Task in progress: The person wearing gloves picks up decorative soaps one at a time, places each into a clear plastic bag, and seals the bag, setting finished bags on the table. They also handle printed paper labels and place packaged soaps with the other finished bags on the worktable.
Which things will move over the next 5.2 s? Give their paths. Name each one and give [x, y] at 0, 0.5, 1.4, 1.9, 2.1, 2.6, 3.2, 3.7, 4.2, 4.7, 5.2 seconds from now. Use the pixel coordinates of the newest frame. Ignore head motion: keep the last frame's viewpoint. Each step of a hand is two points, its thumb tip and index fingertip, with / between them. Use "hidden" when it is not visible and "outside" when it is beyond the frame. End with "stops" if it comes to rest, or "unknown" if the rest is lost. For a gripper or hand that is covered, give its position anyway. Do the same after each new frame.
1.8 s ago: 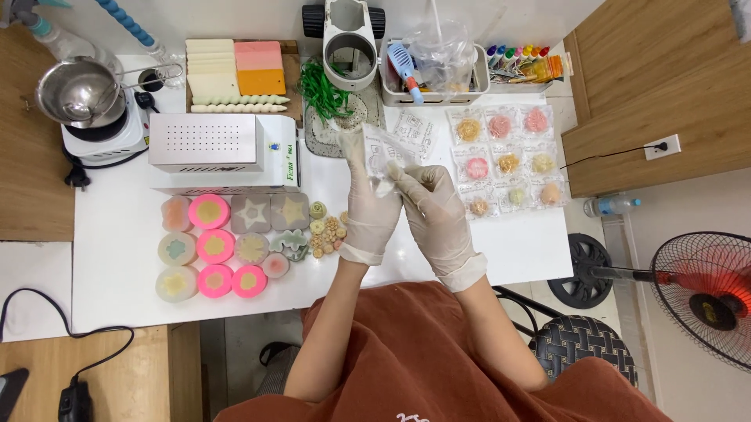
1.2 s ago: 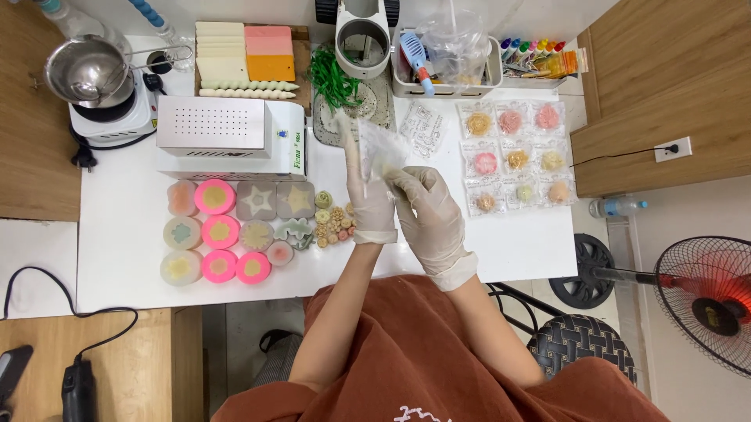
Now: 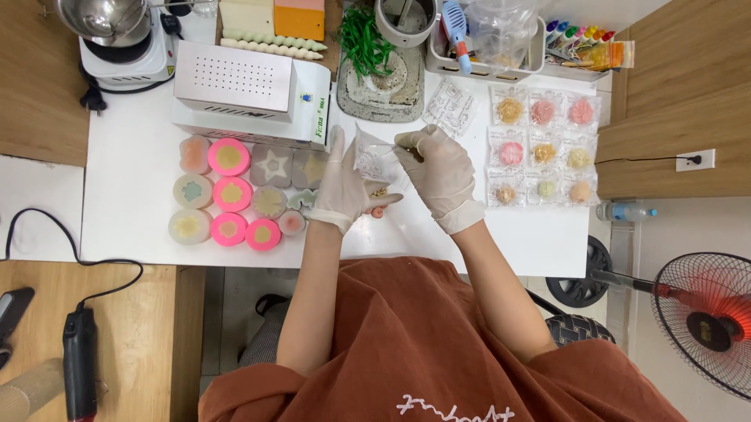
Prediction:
clear printed plastic bag: [375, 158] [275, 159] [315, 130] [341, 126] [349, 119] [366, 125] [402, 141] [407, 151] [453, 194] [492, 193] [512, 205]
pale green flower-bud soap: [341, 174] [341, 174] [361, 171] [364, 147] [365, 136] [383, 139] [389, 126] [397, 137] [437, 185] [466, 189] [470, 183]
left hand: [342, 133]/[365, 136] [232, 141]/[263, 131] [260, 110]/[296, 93] [284, 109]/[326, 82] [293, 104]/[330, 72] [349, 130]/[337, 49] [398, 166]/[368, 64] [370, 144]/[405, 89] [421, 168]/[478, 175] [468, 237]/[485, 159] [482, 228]/[496, 161]
right hand: [397, 151]/[400, 144] [342, 160]/[339, 138] [375, 177]/[371, 155] [363, 174]/[382, 148] [367, 170]/[382, 149] [397, 173]/[409, 156] [411, 174]/[410, 167] [433, 200]/[480, 150] [486, 214]/[493, 199] [528, 202]/[531, 190] [531, 244]/[563, 221]

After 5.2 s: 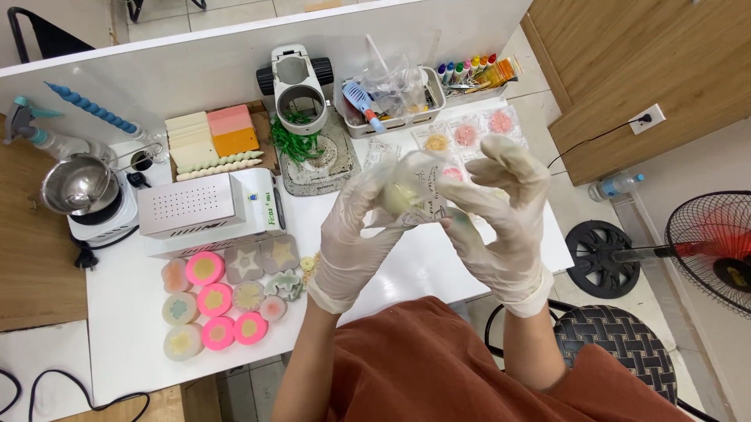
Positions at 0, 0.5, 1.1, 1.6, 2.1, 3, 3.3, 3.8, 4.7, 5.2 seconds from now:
clear printed plastic bag: [413, 191] [427, 194] [422, 190] [416, 181] [402, 194] [408, 215] [410, 217] [407, 186] [432, 225] [481, 247]
pale green flower-bud soap: [400, 196] [406, 194] [414, 187] hidden hidden hidden hidden hidden [434, 224] [485, 247]
left hand: [410, 221]/[384, 166] [391, 209]/[401, 170] [390, 196]/[408, 159] [415, 221]/[404, 166] [391, 205]/[406, 176] [367, 192]/[370, 168] [363, 198]/[379, 188] [369, 192]/[384, 184] [398, 208]/[403, 210] [393, 217]/[396, 217]
right hand: [444, 213]/[445, 184] [425, 224]/[432, 189] [399, 213]/[416, 175] [469, 179]/[472, 165] [437, 203]/[438, 172] [444, 181]/[439, 162] [447, 184]/[439, 176] [425, 191]/[435, 159] [453, 220]/[444, 217] [496, 249]/[492, 251]

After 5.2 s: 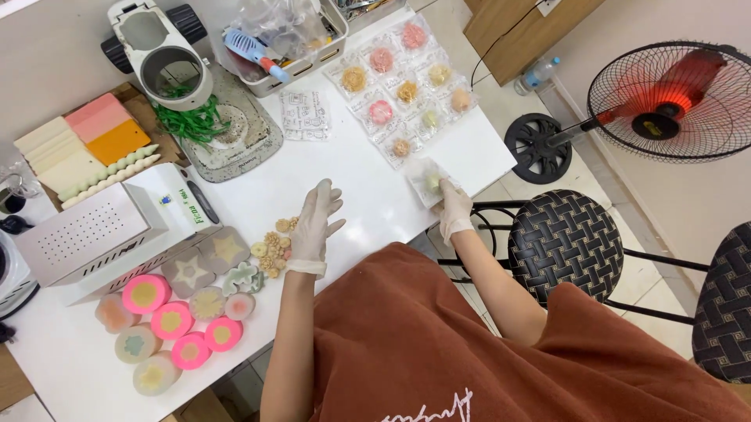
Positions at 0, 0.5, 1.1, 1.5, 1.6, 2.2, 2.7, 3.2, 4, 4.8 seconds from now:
clear printed plastic bag: [428, 183] [426, 186] [422, 183] [428, 186] [431, 184] [429, 177] [428, 153] [431, 170] [421, 198] [416, 189]
pale green flower-bud soap: [432, 182] [426, 186] [421, 187] [426, 194] [427, 193] [423, 182] [428, 164] [430, 176] [420, 199] [414, 192]
left hand: [324, 187]/[331, 183] [374, 214]/[372, 213] [374, 229]/[377, 229] [405, 210]/[397, 203] [416, 201]/[405, 190] [411, 176]/[411, 177] [413, 163]/[394, 151] [414, 174]/[407, 162] [401, 194]/[401, 201] [394, 192]/[389, 203]
right hand: [442, 180]/[440, 183] [450, 177]/[460, 174] [413, 184]/[430, 163] [424, 189]/[429, 171] [428, 190]/[428, 171] [442, 165]/[438, 161] [442, 146]/[433, 127] [446, 155]/[433, 146] [422, 177]/[422, 177] [419, 170]/[424, 172]

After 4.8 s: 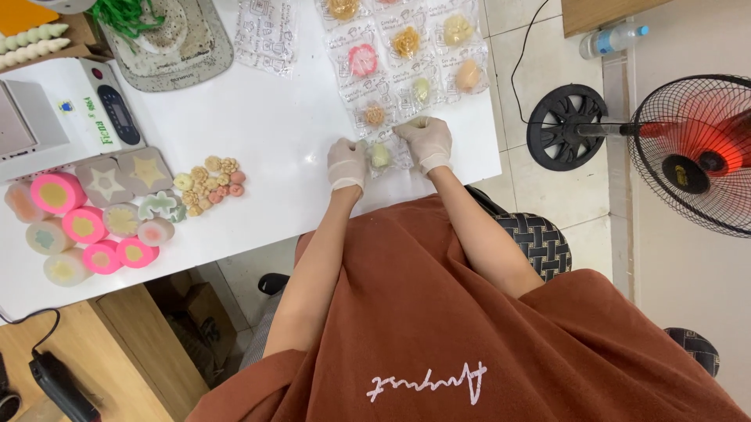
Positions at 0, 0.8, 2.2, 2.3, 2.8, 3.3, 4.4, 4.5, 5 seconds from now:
clear printed plastic bag: [266, 35] [266, 35] [256, 20] [246, 26] [265, 105] [301, 202] [83, 334] [74, 339] [56, 359]
left hand: [363, 144]/[355, 152] [357, 144]/[357, 150] [265, 41]/[268, 37] [252, 24]/[251, 23] [245, 71]/[249, 84] [262, 170]/[265, 185] [105, 249]/[69, 203] [89, 257]/[53, 212] [64, 279]/[29, 224]
right hand: [396, 130]/[403, 133] [406, 135]/[410, 134] [455, 120]/[450, 119] [450, 113]/[445, 112] [305, 99]/[289, 47] [324, 147]/[313, 139] [119, 249]/[91, 224] [121, 252]/[98, 237] [101, 253]/[51, 231]

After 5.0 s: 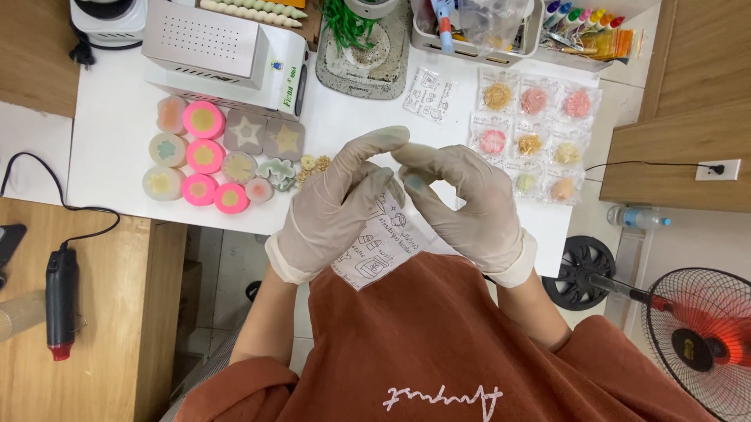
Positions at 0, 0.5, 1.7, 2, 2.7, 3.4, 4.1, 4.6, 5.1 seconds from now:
clear printed plastic bag: [381, 240] [405, 247] [407, 260] [412, 254] [399, 217] [365, 157] [318, 164] [326, 152] [288, 156]
left hand: [392, 186]/[399, 137] [421, 203]/[413, 186] [414, 209]/[416, 197] [419, 209]/[420, 196] [400, 225]/[406, 176] [368, 212]/[367, 190] [342, 177]/[311, 151] [299, 160]/[291, 145] [251, 126]/[287, 136]
right hand: [409, 183]/[406, 150] [431, 191]/[433, 165] [434, 195]/[439, 179] [447, 187]/[443, 181] [428, 183]/[421, 182] [390, 179]/[390, 164] [342, 187]/[345, 164] [356, 164]/[357, 149] [345, 142]/[350, 121]

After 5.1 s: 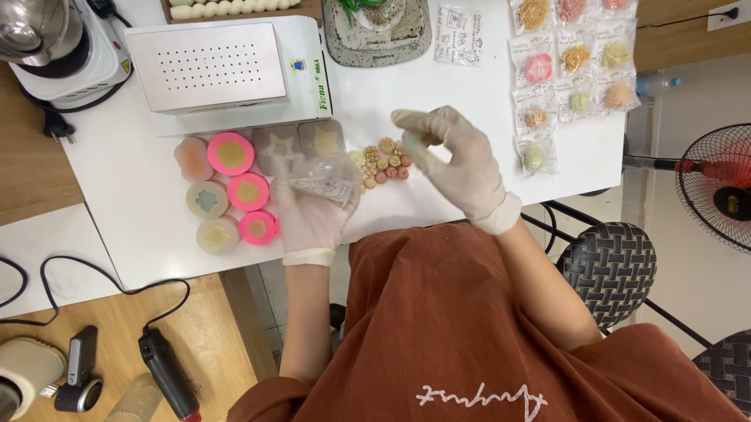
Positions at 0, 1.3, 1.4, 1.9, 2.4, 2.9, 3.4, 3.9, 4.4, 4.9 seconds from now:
clear printed plastic bag: [322, 178] [352, 130] [362, 129] [432, 129] [535, 151] [602, 195] [565, 197] [555, 203] [553, 212] [549, 220]
pale yellow flower soap: [357, 158] [392, 177] [400, 174] [467, 161] [555, 148] [634, 182] [606, 194] [585, 203] [568, 211] [562, 219]
left hand: [273, 162]/[308, 154] [336, 139]/[304, 64] [355, 146]/[317, 60] [449, 157]/[427, 49] [569, 167]/[555, 80] [631, 190]/[617, 127] [581, 192]/[544, 152] [547, 180]/[540, 179] [550, 181]/[546, 162] [532, 172]/[544, 180]
right hand: [398, 152]/[394, 124] [404, 179]/[399, 171] [411, 175]/[405, 171] [464, 168]/[460, 159] [535, 171]/[541, 158] [597, 189]/[662, 181] [577, 213]/[566, 183] [579, 192]/[558, 179] [573, 190]/[569, 178] [571, 203]/[567, 197]

